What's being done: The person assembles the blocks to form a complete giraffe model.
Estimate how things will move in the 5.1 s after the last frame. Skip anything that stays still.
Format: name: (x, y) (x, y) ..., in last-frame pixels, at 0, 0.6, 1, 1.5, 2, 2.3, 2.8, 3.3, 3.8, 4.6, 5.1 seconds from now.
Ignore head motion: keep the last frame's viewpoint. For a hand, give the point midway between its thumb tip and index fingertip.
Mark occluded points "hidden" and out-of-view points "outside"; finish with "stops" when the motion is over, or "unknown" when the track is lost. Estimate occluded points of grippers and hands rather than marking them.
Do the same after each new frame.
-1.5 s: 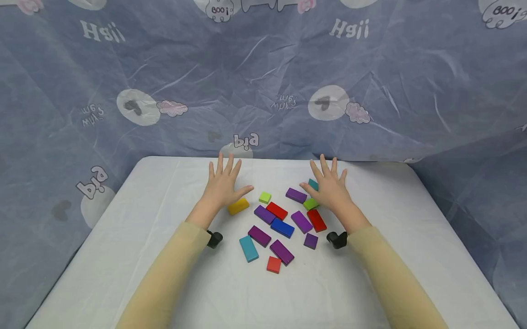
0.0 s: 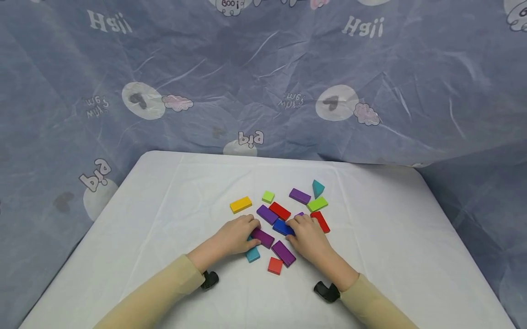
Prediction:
blue rectangular block: (282, 228) (269, 228) (266, 225) stops
bright violet rectangular block: (301, 216) (301, 216) (301, 216) (301, 216) (304, 220) (297, 229) (287, 238) stops
red rectangular block: (280, 211) (280, 211) (280, 211) (280, 211) (280, 211) (280, 211) (280, 211) (280, 211) (282, 209) (286, 226) (287, 227)
right hand: (292, 232) (278, 229) (273, 228) (273, 231) (307, 222) (302, 231) (291, 240) (291, 234) (288, 212) (296, 225) (295, 234)

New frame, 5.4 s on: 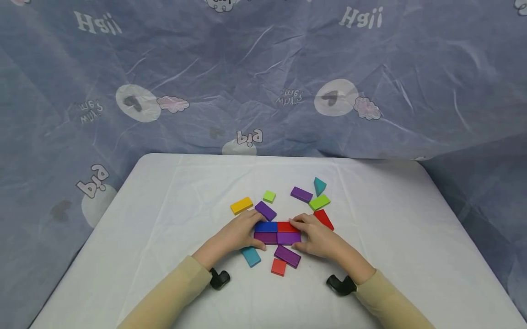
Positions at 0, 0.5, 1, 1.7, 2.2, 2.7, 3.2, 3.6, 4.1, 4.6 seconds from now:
lime green square block: (269, 196) (269, 196) (269, 196) (269, 196) (269, 196) (269, 196) (271, 197) (270, 186) (257, 243) (257, 281)
left hand: (272, 236) (259, 223) (261, 259) (266, 262) (267, 258) (273, 194) (280, 197) (279, 188) (267, 246) (267, 283)

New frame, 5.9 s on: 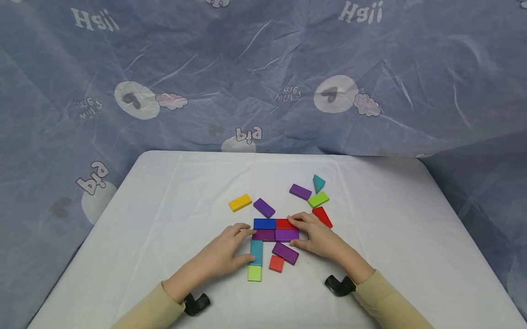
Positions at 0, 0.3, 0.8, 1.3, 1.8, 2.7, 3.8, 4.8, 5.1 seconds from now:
right hand: (295, 231) (295, 231) (294, 232) (293, 232) (293, 231) (296, 253) (292, 266) (295, 260) (295, 260)

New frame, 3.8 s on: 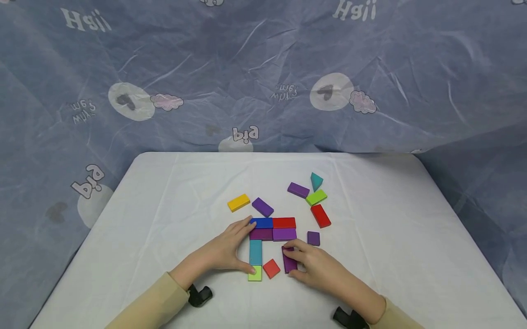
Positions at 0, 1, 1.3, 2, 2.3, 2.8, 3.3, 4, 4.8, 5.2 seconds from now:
red square block: (271, 269) (271, 269) (271, 269) (273, 273) (282, 282) (292, 276) (294, 273) stops
right hand: (291, 265) (294, 258) (294, 258) (274, 276) (285, 286) (295, 280) (297, 278) (301, 240) (296, 227) (296, 228)

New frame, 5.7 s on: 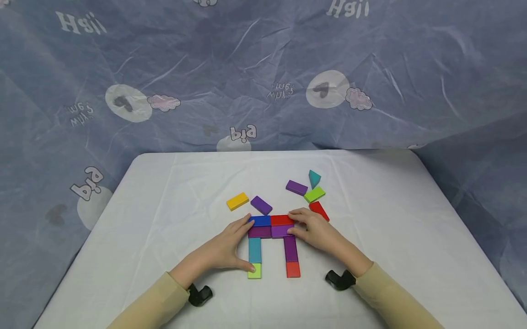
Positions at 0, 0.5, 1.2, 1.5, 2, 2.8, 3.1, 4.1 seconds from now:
red rectangular block: (319, 210) (318, 214) (308, 215) (302, 213) (298, 214) (297, 215) (297, 214) hidden
right hand: (294, 223) (322, 214) (313, 216) (307, 215) (303, 217) (302, 217) (298, 211) (271, 210)

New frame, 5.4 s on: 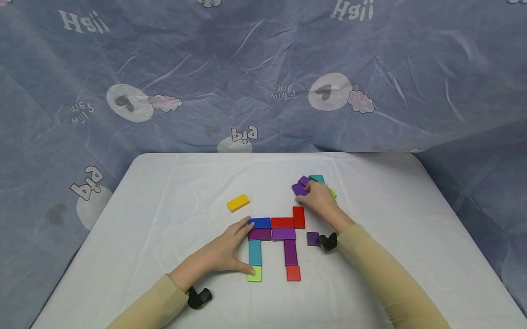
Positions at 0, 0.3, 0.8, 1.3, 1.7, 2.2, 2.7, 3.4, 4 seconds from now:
right hand: (308, 194) (304, 190) (304, 194) (304, 201) (304, 215) (305, 217) unknown

